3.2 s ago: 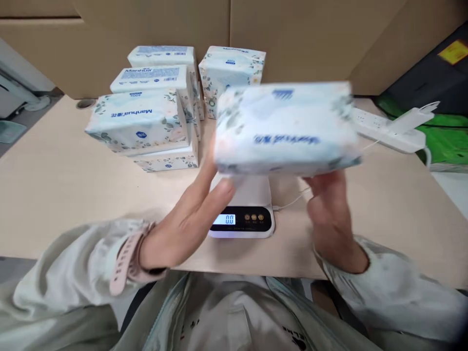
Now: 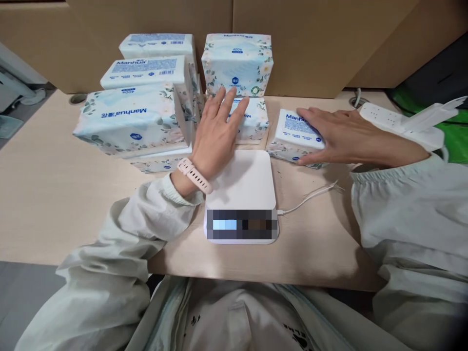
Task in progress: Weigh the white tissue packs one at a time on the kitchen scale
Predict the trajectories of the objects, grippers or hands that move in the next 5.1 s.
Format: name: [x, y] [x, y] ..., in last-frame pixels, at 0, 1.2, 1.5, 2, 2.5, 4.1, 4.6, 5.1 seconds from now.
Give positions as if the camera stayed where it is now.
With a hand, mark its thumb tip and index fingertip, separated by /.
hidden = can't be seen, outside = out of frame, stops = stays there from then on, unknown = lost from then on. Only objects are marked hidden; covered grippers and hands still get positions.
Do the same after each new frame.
white floral tissue pack: [240, 119] [237, 137] stops
white floral tissue pack: [298, 138] [246, 174] [246, 174] [246, 174] [246, 174] [263, 149] [252, 87] [245, 92]
left hand: [245, 131]/[250, 105] [178, 192]/[188, 147] [159, 203]/[180, 153] [161, 197]/[189, 158] [161, 193]/[190, 161] [231, 196]/[231, 156] [247, 113]/[219, 56] [22, 132]/[57, 95]

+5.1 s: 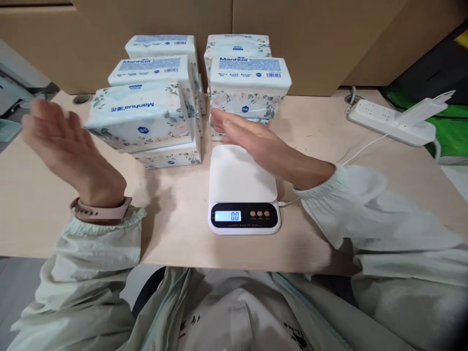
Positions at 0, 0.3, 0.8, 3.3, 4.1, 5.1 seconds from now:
white floral tissue pack: [139, 116] [141, 109] [245, 148] [245, 147] [245, 147] [323, 123]
left hand: [38, 123]/[69, 91] [76, 140]/[122, 101] [207, 177]/[206, 136] [189, 177]/[200, 145] [185, 172]/[198, 148] unknown
right hand: [217, 119]/[204, 114] [202, 138]/[190, 107] [292, 183]/[288, 150] [312, 183]/[295, 160] [310, 184]/[296, 157] [309, 152]/[347, 118]

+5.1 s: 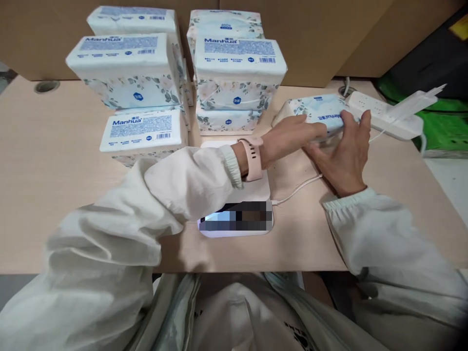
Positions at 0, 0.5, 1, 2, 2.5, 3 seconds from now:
white floral tissue pack: [316, 117] [315, 101] stops
white floral tissue pack: [143, 137] [143, 137] [140, 136] [244, 150] stops
right hand: [301, 147]/[340, 111] [277, 131]/[263, 125] [185, 159]/[177, 137] [289, 185]/[293, 151] [286, 186]/[290, 154] [285, 187]/[290, 154]

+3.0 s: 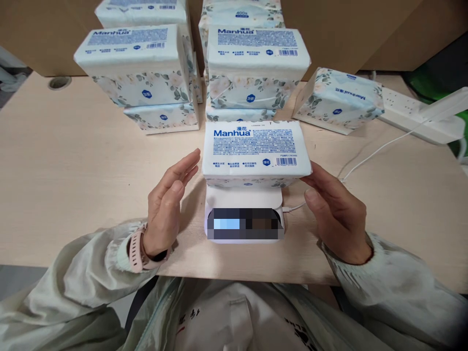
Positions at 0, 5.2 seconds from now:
left hand: [183, 179]/[197, 154] [183, 195]/[189, 164]

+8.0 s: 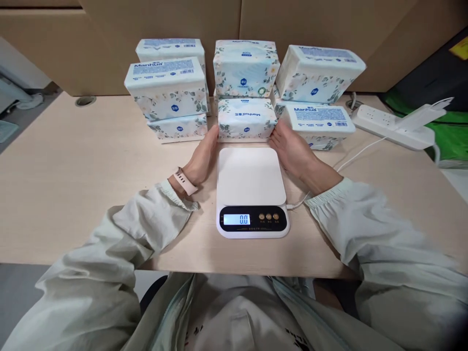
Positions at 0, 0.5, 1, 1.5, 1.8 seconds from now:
white floral tissue pack: [246, 119] [261, 146] [260, 157] stops
left hand: [217, 122]/[230, 125] [207, 194]/[218, 157] [192, 177]/[205, 170] [187, 176]/[199, 177] [186, 175]/[197, 175]
right hand: [281, 115]/[262, 116] [326, 195]/[304, 156] [322, 191]/[315, 160] [323, 195]/[309, 166] [319, 195]/[306, 167]

